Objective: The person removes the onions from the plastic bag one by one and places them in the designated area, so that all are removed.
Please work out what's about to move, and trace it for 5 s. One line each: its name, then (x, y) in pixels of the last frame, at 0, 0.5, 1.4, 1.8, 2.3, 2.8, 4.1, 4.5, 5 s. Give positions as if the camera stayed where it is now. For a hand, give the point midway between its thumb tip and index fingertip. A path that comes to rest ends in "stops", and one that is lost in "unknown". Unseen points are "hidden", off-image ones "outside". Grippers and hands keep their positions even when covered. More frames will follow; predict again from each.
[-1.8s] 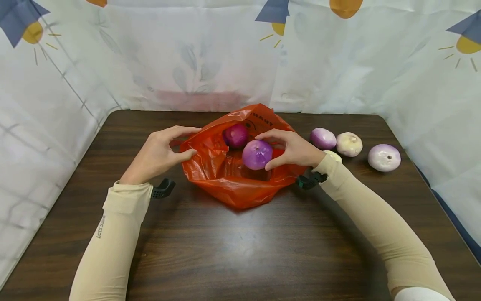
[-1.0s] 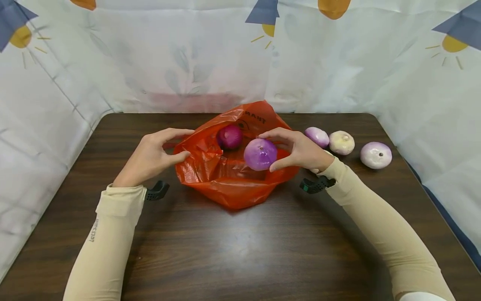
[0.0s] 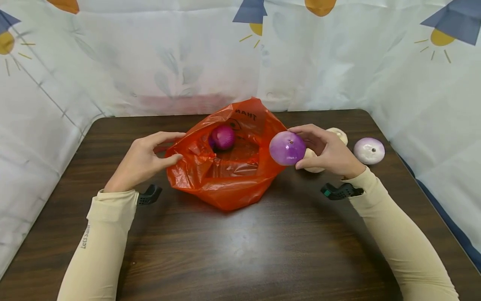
light purple onion: (287, 148) (308, 142) (331, 140) (339, 145) (345, 155) (351, 162) (350, 165) (349, 167) (342, 167)
right hand: (287, 148) (306, 144) (326, 142) (335, 147) (341, 158) (348, 164) (346, 164) (348, 165) (353, 157)

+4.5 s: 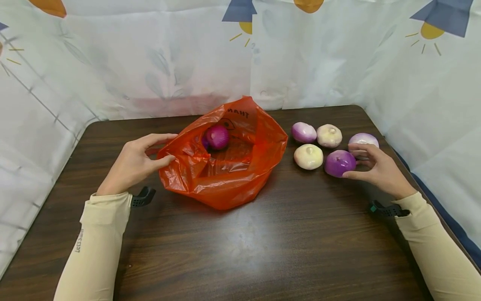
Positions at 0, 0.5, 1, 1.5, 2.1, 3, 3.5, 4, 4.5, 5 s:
right hand: (342, 161) (347, 153) (335, 141) (313, 137) (283, 131) (235, 132) (215, 126) (206, 125) (195, 139) (185, 139)

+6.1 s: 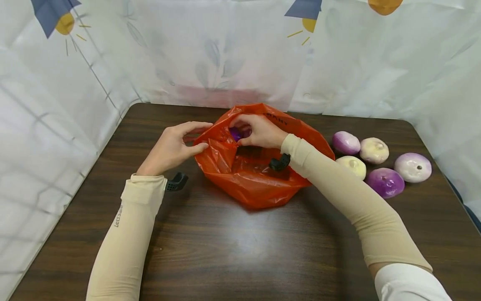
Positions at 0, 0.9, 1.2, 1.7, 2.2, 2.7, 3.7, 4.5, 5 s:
deep violet onion: (236, 135) (237, 137) (241, 139) (242, 143) (241, 145) (241, 148) (241, 156) (244, 155) (252, 153)
right hand: (226, 134) (222, 137) (229, 140) (235, 146) (231, 143) (233, 147) (228, 151) (233, 151) (246, 151)

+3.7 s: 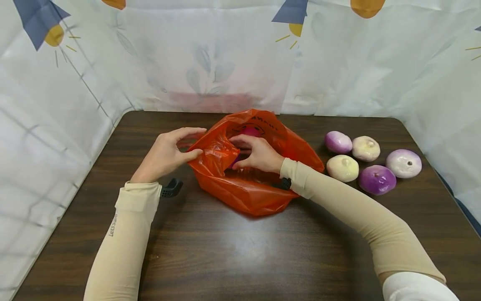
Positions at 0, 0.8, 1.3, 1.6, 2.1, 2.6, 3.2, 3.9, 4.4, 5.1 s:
deep violet onion: (235, 159) (238, 158) (245, 156) (248, 156) (254, 157) (268, 156) (288, 151) (318, 146) (344, 142) (375, 144)
right hand: (221, 154) (227, 155) (239, 154) (243, 154) (252, 155) (266, 155) (290, 150) (321, 146) (349, 142) (381, 145)

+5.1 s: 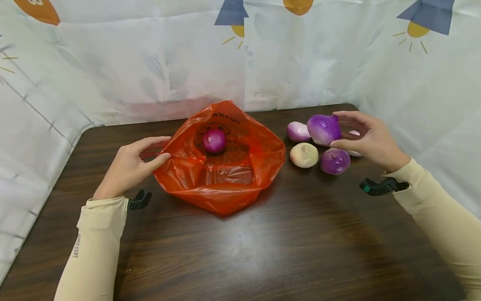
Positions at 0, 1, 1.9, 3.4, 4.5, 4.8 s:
deep violet onion: (324, 130) (359, 144) (366, 159) (362, 170) (354, 168) (354, 168)
right hand: (328, 130) (364, 147) (370, 162) (368, 164) (343, 138) (319, 138)

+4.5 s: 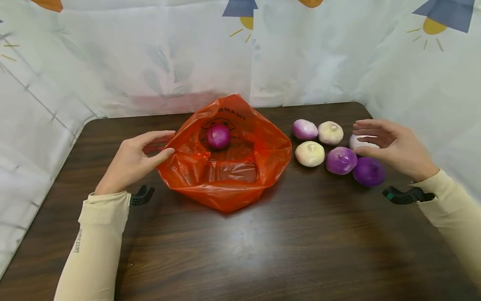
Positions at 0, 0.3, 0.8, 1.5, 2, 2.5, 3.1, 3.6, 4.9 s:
small magenta onion: (218, 136) (218, 136) (218, 136) (218, 136) (218, 136) (218, 136) (217, 137) (218, 138) (215, 145)
right hand: (352, 138) (328, 138) (293, 134) (246, 128) (223, 126) (211, 134) (208, 135) (208, 136) (205, 143)

